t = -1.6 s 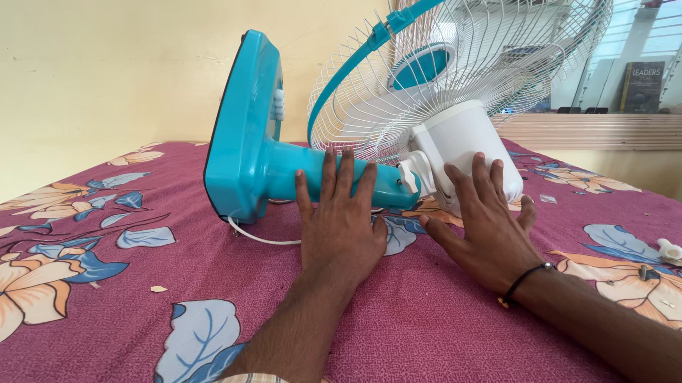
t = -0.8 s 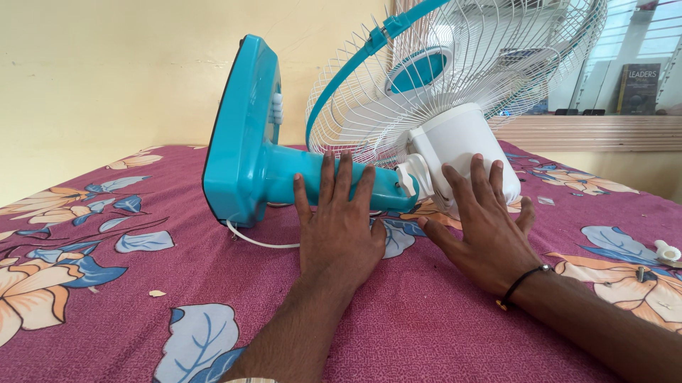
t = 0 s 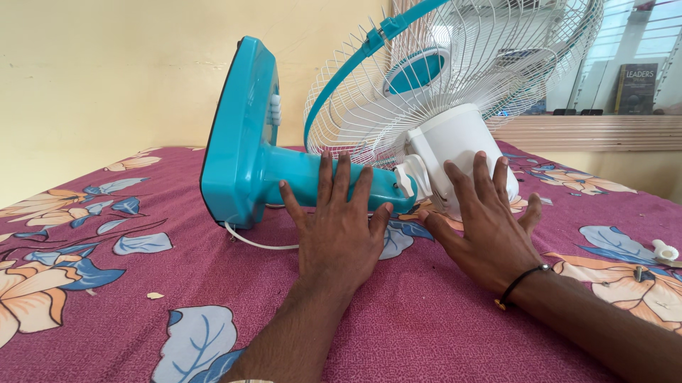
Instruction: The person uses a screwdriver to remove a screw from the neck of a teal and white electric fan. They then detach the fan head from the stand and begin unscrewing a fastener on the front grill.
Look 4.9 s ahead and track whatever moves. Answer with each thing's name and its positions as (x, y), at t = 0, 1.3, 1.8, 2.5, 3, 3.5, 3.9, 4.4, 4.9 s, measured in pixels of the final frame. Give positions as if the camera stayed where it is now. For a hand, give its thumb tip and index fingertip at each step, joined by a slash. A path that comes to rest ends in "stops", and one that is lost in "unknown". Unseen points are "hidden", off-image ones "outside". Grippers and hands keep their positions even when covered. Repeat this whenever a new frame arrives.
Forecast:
left hand: (386, 205)/(365, 165) (347, 183)/(338, 158) (324, 179)/(318, 187) (320, 180)/(316, 184) (331, 186)/(311, 165) (330, 191)/(315, 176) (332, 191)/(315, 180) stops
right hand: (422, 218)/(448, 162) (422, 178)/(431, 154) (396, 176)/(401, 170) (423, 174)/(425, 139) (395, 189)/(404, 177) (430, 176)/(426, 143) (399, 171)/(411, 186) (406, 189)/(390, 190) (420, 163)/(423, 138)

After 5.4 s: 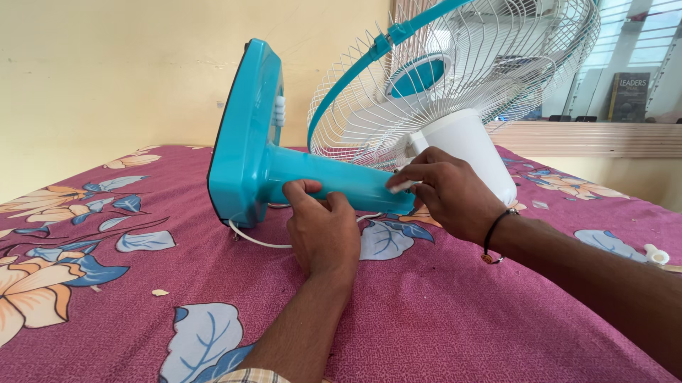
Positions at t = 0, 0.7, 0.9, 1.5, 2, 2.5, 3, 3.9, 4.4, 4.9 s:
white wing knob bolt: (403, 185) (407, 175) (403, 178) (405, 185) (403, 181) (401, 179) (456, 183) (465, 213) (473, 225) (489, 217)
left hand: (333, 195)/(315, 186) (324, 190)/(317, 190) (325, 189)/(318, 187) (350, 186)/(344, 183) (351, 189)/(346, 187) (352, 190)/(346, 190) (357, 192)/(352, 189) (435, 195)/(428, 212) (445, 196)/(445, 225) (433, 209)/(427, 209)
right hand: (415, 185)/(393, 184) (398, 179)/(414, 168) (400, 192)/(401, 170) (414, 196)/(412, 154) (409, 172)/(405, 199) (395, 183)/(391, 178) (458, 172)/(445, 184) (482, 225)/(470, 213) (475, 240)/(466, 210) (482, 228)/(476, 213)

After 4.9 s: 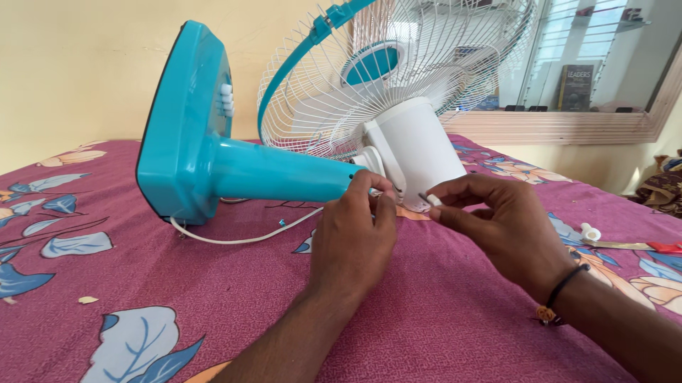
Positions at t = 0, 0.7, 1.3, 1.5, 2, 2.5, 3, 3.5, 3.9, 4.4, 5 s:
white wing knob bolt: (434, 201) (493, 222) (507, 228) stops
yellow screwdriver: hidden outside outside outside outside outside (582, 184) (435, 190) (434, 176) (403, 178) (418, 180)
left hand: (388, 197)/(384, 197) (393, 205)/(388, 186) (492, 213)/(489, 169) (475, 205)/(468, 173) (458, 203)/(452, 185) (460, 199)/(451, 191) (387, 171)/(382, 152) (363, 217)/(349, 165) (353, 208)/(349, 159) (352, 205)/(348, 166) (348, 203)/(349, 160)
right hand: (435, 214)/(431, 199) (486, 227)/(501, 226) (494, 227)/(507, 219) (531, 218)/(533, 213) (668, 241)/outside (667, 238)/(676, 237) (514, 200)/(508, 201) (424, 193)/(423, 201) (427, 190)/(424, 193) (409, 184)/(400, 202) (417, 197)/(414, 198)

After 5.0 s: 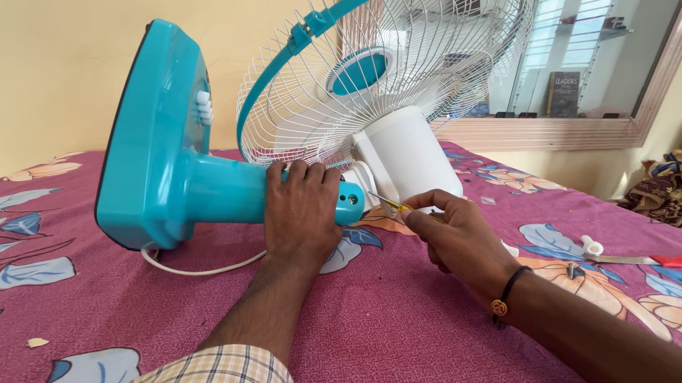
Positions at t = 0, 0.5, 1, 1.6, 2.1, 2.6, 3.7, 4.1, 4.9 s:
yellow screwdriver: (405, 210) (398, 214) (390, 216) (390, 219) (389, 217) (388, 217) (378, 214) (381, 220) (418, 227)
left hand: (332, 222)/(333, 176) (332, 226)/(329, 178) (332, 224)/(330, 176) (332, 221)/(331, 178) (333, 219)/(333, 178) (333, 217)/(334, 180) (334, 226)/(334, 188) (334, 229)/(334, 189) (302, 185)/(303, 205)
right hand: (406, 216)/(403, 216) (413, 210)/(404, 221) (403, 208)/(397, 228) (396, 213)/(399, 217) (394, 211)/(397, 215) (394, 210)/(398, 216) (377, 204)/(385, 207) (392, 221)/(380, 209) (428, 213)/(422, 233)

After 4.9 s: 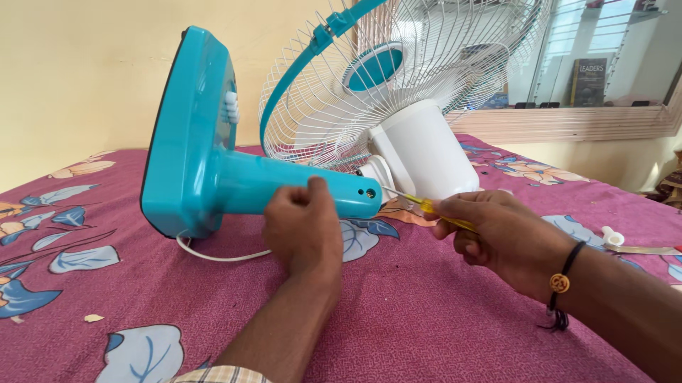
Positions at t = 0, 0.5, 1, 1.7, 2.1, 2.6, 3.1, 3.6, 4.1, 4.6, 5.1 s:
yellow screwdriver: (429, 206) (414, 206) (411, 202) (411, 184) (427, 187) (430, 197) (417, 203) (415, 190) (418, 193) (425, 188) (419, 189)
left hand: (318, 175)/(318, 195) (323, 190)/(304, 207) (325, 174)/(322, 189) (325, 173)/(326, 196) (326, 171)/(328, 196) (322, 172)/(322, 199) stops
right hand: (441, 202)/(435, 222) (422, 197)/(420, 228) (422, 200)/(424, 225) (411, 194)/(412, 187) (429, 197)/(413, 174) (445, 191)/(440, 204) (426, 198)/(426, 213) (411, 192)/(422, 189) (425, 205)/(421, 189) (441, 185)/(435, 201) (430, 178)/(428, 204)

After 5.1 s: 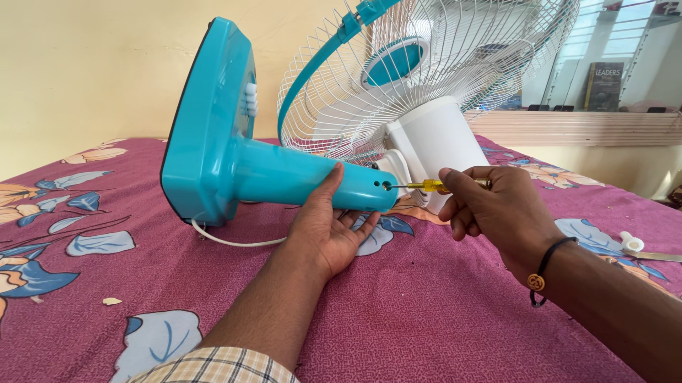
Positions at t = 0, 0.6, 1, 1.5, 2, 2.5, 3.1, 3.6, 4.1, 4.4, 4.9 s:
yellow screwdriver: (435, 185) (425, 185) (438, 183) (452, 174) (442, 187) (440, 183) (436, 180) (436, 179) (433, 176) (435, 174) (439, 175)
left hand: (339, 166)/(333, 194) (341, 166)/(335, 195) (340, 168)/(335, 194) (359, 171)/(366, 196) (358, 169)/(361, 193) (362, 172)/(365, 193) (360, 167)/(352, 194) (362, 171)/(360, 188) stops
right hand: (447, 174)/(443, 200) (425, 188)/(424, 180) (450, 192)/(432, 177) (471, 170)/(458, 182) (455, 183)/(447, 195) (451, 181)/(445, 190) (441, 183)/(442, 181) (444, 173)/(445, 190) (441, 169)/(453, 177) (443, 174)/(445, 172) (451, 171)/(466, 171)

